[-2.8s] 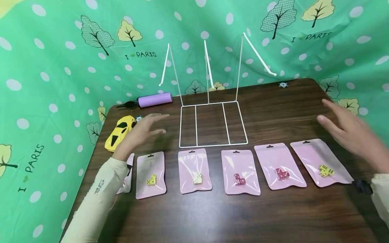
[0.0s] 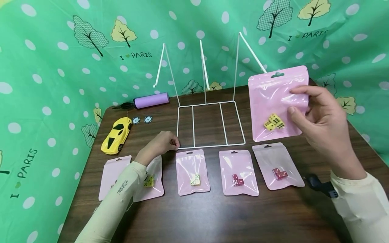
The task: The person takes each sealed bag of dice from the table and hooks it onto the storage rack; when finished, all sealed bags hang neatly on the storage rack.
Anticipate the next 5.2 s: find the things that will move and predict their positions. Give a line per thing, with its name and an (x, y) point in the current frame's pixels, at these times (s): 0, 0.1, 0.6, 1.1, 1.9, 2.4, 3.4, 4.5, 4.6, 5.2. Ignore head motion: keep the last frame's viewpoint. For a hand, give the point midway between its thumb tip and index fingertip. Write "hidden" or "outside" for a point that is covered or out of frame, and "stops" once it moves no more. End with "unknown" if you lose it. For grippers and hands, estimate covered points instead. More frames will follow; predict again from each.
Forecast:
pink bag of yellow dice: (278, 105) (275, 103) (265, 99) (243, 64) (240, 56) stops
pink bag of red dice: (277, 165) (277, 165) (277, 165) (277, 165) (277, 165) (277, 165) (277, 165) (290, 137) (293, 129) (275, 106)
right hand: (297, 101) (294, 99) (281, 94) (258, 59) (301, 57) (344, 85) (300, 160) (310, 138) (315, 130) (303, 107)

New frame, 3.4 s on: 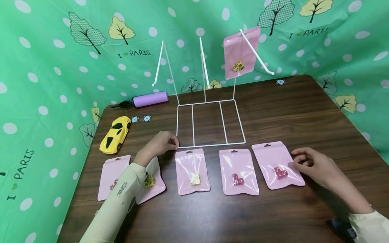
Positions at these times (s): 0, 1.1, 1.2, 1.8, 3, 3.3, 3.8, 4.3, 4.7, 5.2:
pink bag of red dice: (277, 165) (291, 136) (294, 129) (277, 106) (246, 63) (243, 56) stops
right hand: (301, 160) (312, 137) (317, 129) (305, 106) (264, 62) (270, 65) (299, 79) (309, 131) (295, 157) (268, 169)

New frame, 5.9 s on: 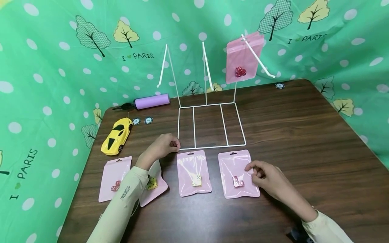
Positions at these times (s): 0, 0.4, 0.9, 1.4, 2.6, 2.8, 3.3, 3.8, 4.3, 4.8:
pink bag of red dice: (238, 174) (241, 167) (228, 138) (215, 116) (205, 72) (204, 72) (206, 67) stops
left hand: (184, 150) (184, 150) (184, 150) (184, 151) (184, 150) (184, 151) (184, 148) (169, 144) (143, 156) (120, 171)
right hand: (257, 176) (259, 167) (254, 144) (239, 120) (225, 74) (225, 75) (243, 73) (260, 102) (254, 134) (250, 139)

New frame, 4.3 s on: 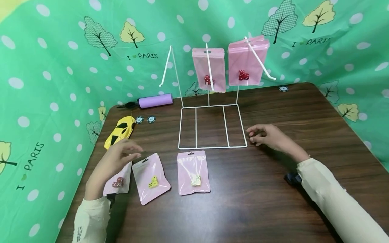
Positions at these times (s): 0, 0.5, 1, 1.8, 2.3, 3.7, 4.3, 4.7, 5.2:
pink bag of red dice: (119, 180) (119, 180) (117, 175) (118, 179) (109, 170) (162, 109) (169, 84) (171, 75) (170, 72)
left hand: (145, 154) (122, 168) (117, 175) (112, 183) (102, 170) (158, 114) (167, 90) (170, 80) (147, 90)
right hand: (255, 136) (251, 141) stops

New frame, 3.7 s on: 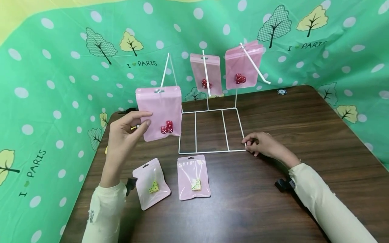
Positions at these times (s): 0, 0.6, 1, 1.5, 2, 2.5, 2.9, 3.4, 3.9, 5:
pink bag of red dice: (159, 113) (167, 89) (169, 80) (169, 77) stops
pink bag of yellow dice: (151, 184) (151, 184) (151, 184) (151, 184) (151, 184) (151, 184) (151, 184) (153, 184) (153, 190) (134, 175)
left hand: (156, 119) (165, 96) (168, 86) (146, 95) (114, 140) (139, 181) (151, 184) (154, 184) (153, 190) (127, 178)

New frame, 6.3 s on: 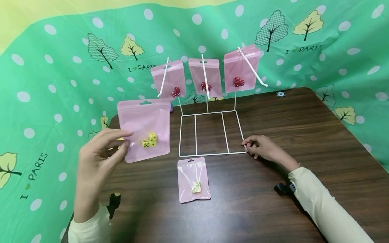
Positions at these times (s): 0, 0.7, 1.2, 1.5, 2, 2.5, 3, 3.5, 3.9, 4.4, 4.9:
pink bag of yellow dice: (145, 130) (160, 113) (167, 91) (170, 85) stops
pink bag of yellow dice: (193, 180) (193, 180) (193, 180) (193, 180) (193, 180) (193, 180) (193, 180) (195, 180) (200, 183) (201, 180) (201, 144)
left hand: (134, 140) (154, 118) (162, 97) (160, 99) (151, 128) (174, 164) (187, 181) (192, 182) (196, 184) (197, 182) (196, 152)

